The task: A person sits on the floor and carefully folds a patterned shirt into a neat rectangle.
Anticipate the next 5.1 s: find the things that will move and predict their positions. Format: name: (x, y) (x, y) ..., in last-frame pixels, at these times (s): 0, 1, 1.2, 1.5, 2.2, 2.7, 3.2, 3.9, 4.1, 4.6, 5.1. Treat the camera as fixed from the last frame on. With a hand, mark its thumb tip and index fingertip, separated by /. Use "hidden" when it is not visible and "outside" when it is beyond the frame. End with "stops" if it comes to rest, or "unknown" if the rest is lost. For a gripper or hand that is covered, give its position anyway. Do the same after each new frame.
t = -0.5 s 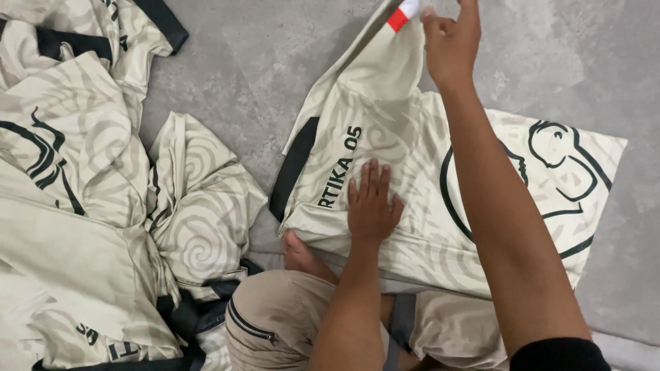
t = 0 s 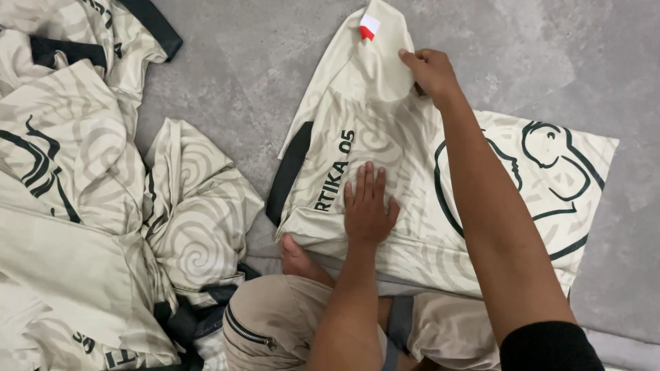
cream long-sleeved shirt with mother-and-baby print: (431, 194) (428, 193) (426, 195) (424, 191) (437, 191) (447, 198) (447, 204) (476, 146) (478, 154) (468, 171) (473, 184)
left hand: (392, 199)/(381, 168) (392, 199)/(382, 180) (390, 200)/(380, 170) (390, 198)/(381, 169) (392, 201)/(382, 171) (399, 210)/(383, 176) (403, 146)/(395, 117) (440, 102)/(435, 65) (411, 157)/(400, 143) (316, 189)/(306, 173) (406, 246)/(403, 231)
right hand: (401, 52)/(407, 68) (337, 131)/(344, 131) (393, 11)/(389, 19) (408, 80)/(409, 63) (524, 138)/(540, 126) (536, 210)/(562, 192) (560, 196)/(585, 185) (569, 153)/(602, 136) (486, 222)/(498, 195) (462, 245)/(472, 228) (580, 293)/(597, 292)

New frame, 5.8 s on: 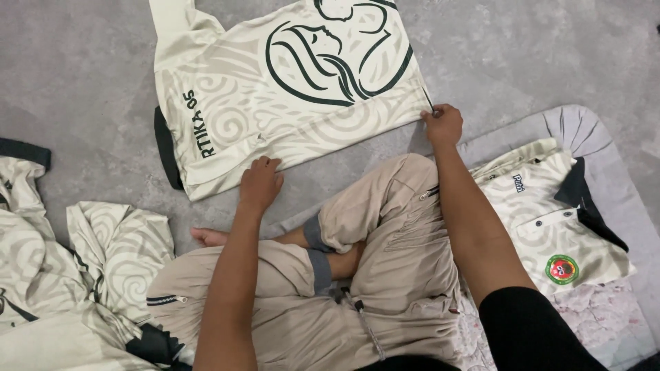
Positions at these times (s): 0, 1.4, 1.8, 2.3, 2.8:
cream long-sleeved shirt with mother-and-baby print: (287, 93) (282, 94) (276, 94) (275, 90) (270, 104)
left hand: (281, 174)/(279, 163) (232, 182)/(197, 168) (163, 184)/(158, 184) (189, 188)/(186, 194) (183, 199)/(179, 211)
right hand: (423, 115)/(434, 110) (323, 155)/(322, 140) (321, 147)/(322, 139) (318, 150)/(316, 138) (327, 143)/(329, 128)

